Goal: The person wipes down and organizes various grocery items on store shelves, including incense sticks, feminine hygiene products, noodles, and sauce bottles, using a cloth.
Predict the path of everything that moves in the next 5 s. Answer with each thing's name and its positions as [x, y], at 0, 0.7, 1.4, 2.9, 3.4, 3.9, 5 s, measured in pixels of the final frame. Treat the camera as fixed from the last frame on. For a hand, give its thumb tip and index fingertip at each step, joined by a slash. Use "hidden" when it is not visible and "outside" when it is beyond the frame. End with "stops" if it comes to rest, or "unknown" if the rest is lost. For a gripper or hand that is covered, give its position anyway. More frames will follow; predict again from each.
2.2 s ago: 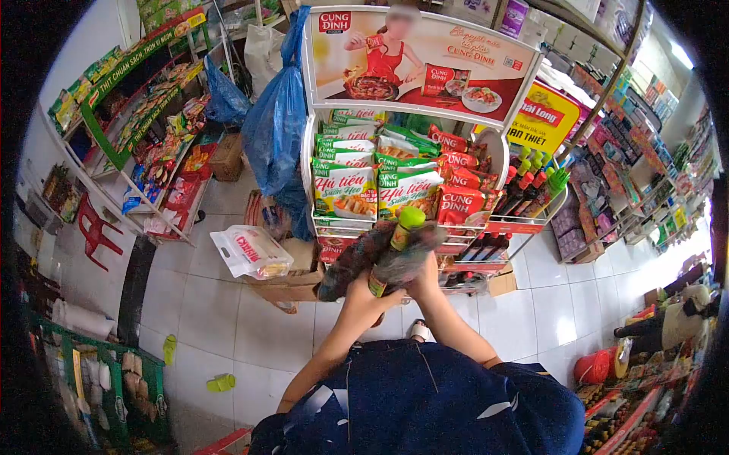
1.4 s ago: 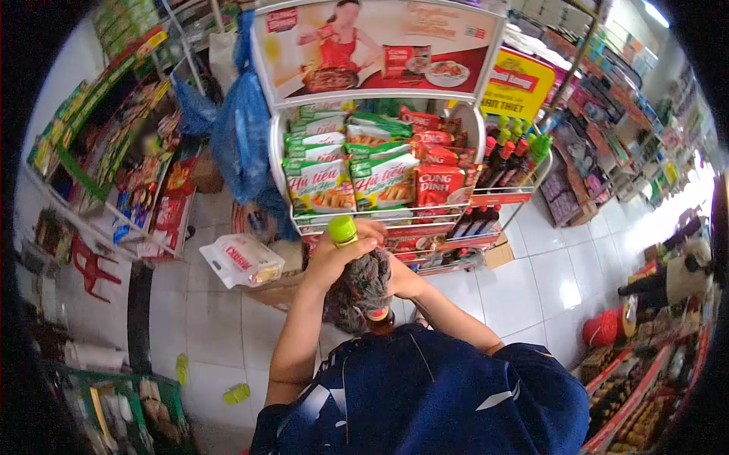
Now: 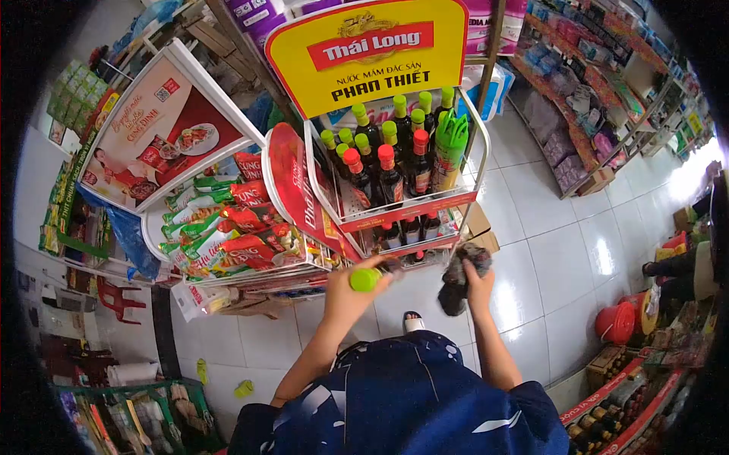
dark patterned cloth: [461, 276] [478, 282] [411, 282] [158, 399] [143, 420] [144, 436] [91, 399]
dark sauce bottle with green cap: [375, 275] [345, 211] [339, 199] hidden hidden hidden hidden
left hand: [392, 283]/[384, 264] [357, 197]/[339, 196] [386, 266]/[388, 259] [153, 406]/[154, 407] [149, 417]/[146, 427] [150, 439]/[145, 442] outside/[122, 454]
right hand: [465, 261]/[465, 254] [485, 269]/[483, 265] [415, 279]/[414, 265] [165, 389]/[162, 389] [139, 416]/[139, 419] [135, 428]/[133, 431] [90, 398]/[89, 396]

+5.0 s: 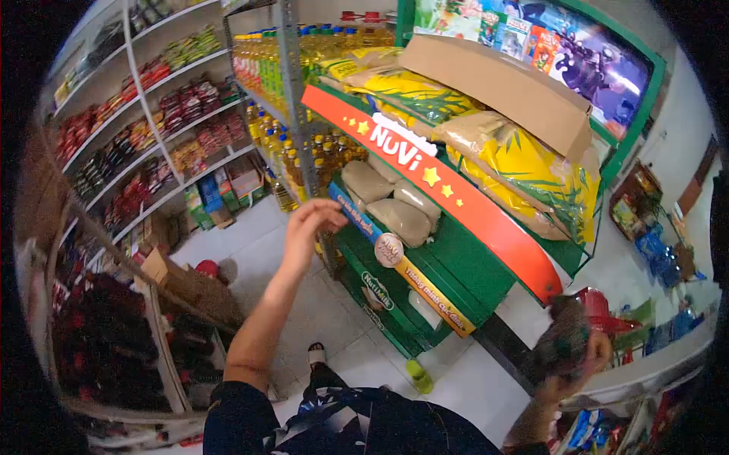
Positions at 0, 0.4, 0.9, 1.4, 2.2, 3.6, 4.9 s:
dark patterned cloth: [563, 339] [493, 241] [322, 122] [287, 107] [541, 293] [347, 216] [442, 307]
left hand: [325, 211]/[337, 207] [299, 125]/[301, 109] [299, 127]/[301, 104] [281, 137]/[280, 115] [320, 144]/[320, 127] [346, 222]/[348, 210] [440, 312]/[444, 304]
right hand: [567, 354]/[578, 329] [484, 263]/[510, 224] [326, 137]/[326, 109] [298, 104]/[302, 98] [541, 298]/[568, 292] [339, 226]/[351, 213] [467, 314]/[473, 306]

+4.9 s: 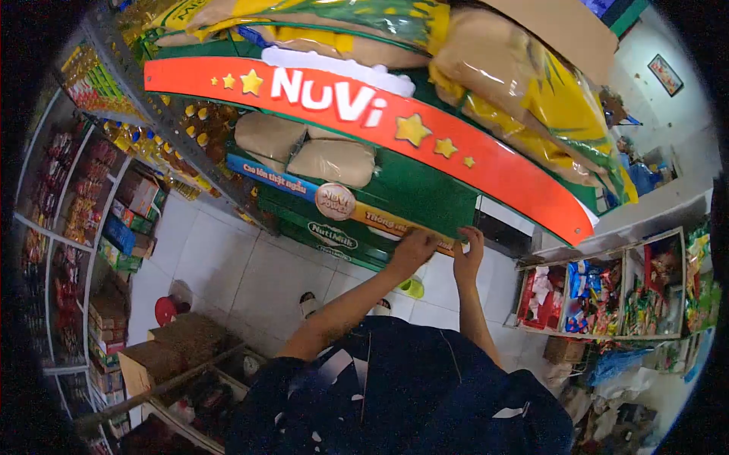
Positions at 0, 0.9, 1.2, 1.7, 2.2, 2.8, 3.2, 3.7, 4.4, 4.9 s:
dark patterned cloth: [424, 240] [318, 158] [361, 176] [364, 176] [312, 155] [320, 152] [313, 142] [284, 147] [272, 148] [261, 150]
left hand: [425, 246]/[425, 236] [361, 144]/[354, 124] [385, 151]/[376, 127] [364, 172]/[363, 157] [322, 155]/[317, 139] [332, 133]/[328, 123] [317, 131]/[317, 122] [282, 138]/[282, 128] unknown
right hand: [458, 241]/[461, 231] [362, 191]/[378, 159] [360, 187]/[379, 161] [361, 185]/[376, 170] [373, 181]/[377, 171] [374, 182]/[377, 169] [372, 181]/[376, 171] [372, 183]/[376, 171] [374, 185]/[378, 175] [311, 234]/[308, 215]

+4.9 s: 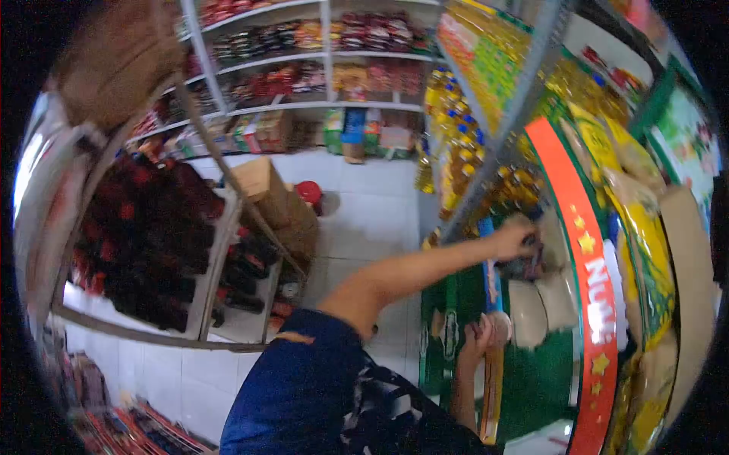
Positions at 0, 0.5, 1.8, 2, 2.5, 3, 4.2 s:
dark patterned cloth: [524, 257] [325, 254] [321, 87] [319, 68] [309, 52] [303, 48] [233, 64]
left hand: [532, 259]/[536, 239] [320, 235]/[318, 233] [328, 90]/[311, 87] [322, 74]/[312, 70] [311, 54]/[305, 53] [287, 52]/[280, 50] [261, 66]/[257, 62]
right hand: [470, 326]/[482, 315] [341, 259]/[337, 250] [323, 86]/[321, 87] [318, 72]/[317, 68] [313, 56]/[310, 51] [305, 51]/[302, 46] [234, 67]/[235, 62]

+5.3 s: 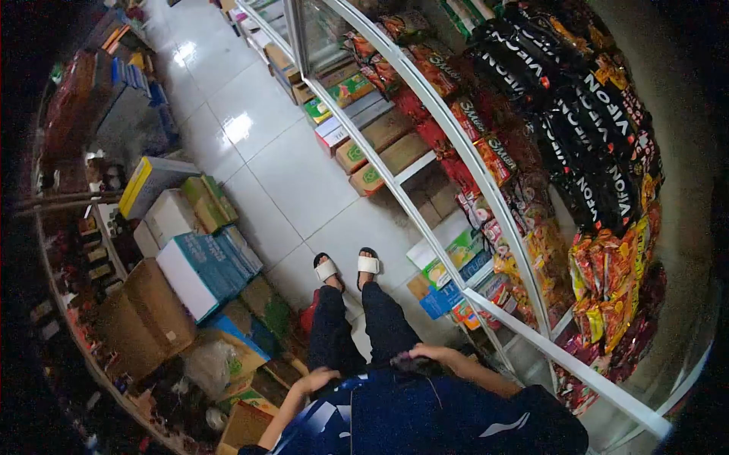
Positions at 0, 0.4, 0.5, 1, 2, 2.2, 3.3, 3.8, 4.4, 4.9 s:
dark patterned cloth: [412, 363] [429, 216] [429, 192] [414, 175] [466, 257] [462, 235] [419, 176] [325, 69] [342, 79] [341, 60]
left hand: [338, 374]/[340, 380] [354, 238]/[351, 236] [370, 195]/[368, 187] [388, 168]/[395, 161] [387, 168]/[396, 160] [388, 168]/[396, 161] [417, 182]/[429, 170] [329, 67]/[324, 65] [351, 79]/[340, 71] [349, 60]/[337, 55]
right hand: [406, 354]/[405, 359] [425, 228]/[435, 217] [423, 204]/[431, 190] [409, 179]/[416, 171] [465, 252]/[472, 253] [458, 236]/[464, 235] [442, 201]/[442, 198] [430, 203]/[431, 202] stops

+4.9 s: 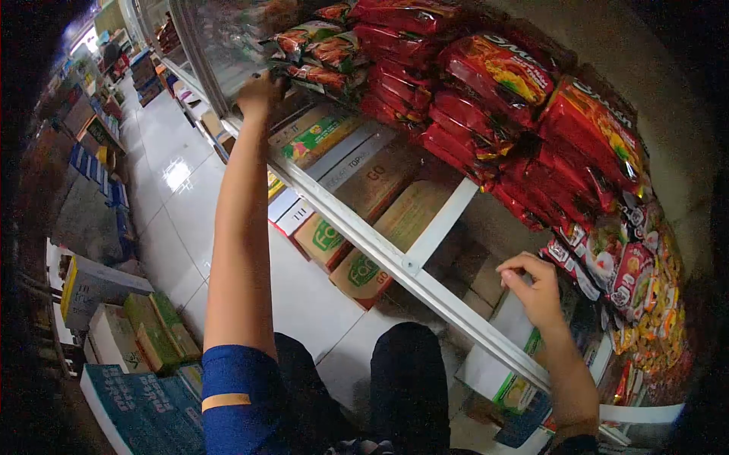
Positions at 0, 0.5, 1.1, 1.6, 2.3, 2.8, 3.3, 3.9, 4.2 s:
dark patterned cloth: [273, 83] [355, 153] [471, 290] [352, 286] [344, 290] [381, 240] [415, 195] [414, 199] [374, 249]
left hand: [283, 79]/[267, 80] [378, 159]/[354, 145] outside outside [354, 384]/[356, 377] [360, 323]/[346, 295] [364, 336]/[355, 307] [365, 339]/[360, 312] [365, 335]/[362, 308]
right hand: [505, 275]/[502, 271] [497, 288]/[495, 276] [480, 315]/[483, 282] [368, 308]/[355, 287] [336, 285]/[344, 275] [378, 242]/[384, 233] [389, 239]/[404, 219] [397, 211]/[404, 203] [375, 257]/[377, 246]

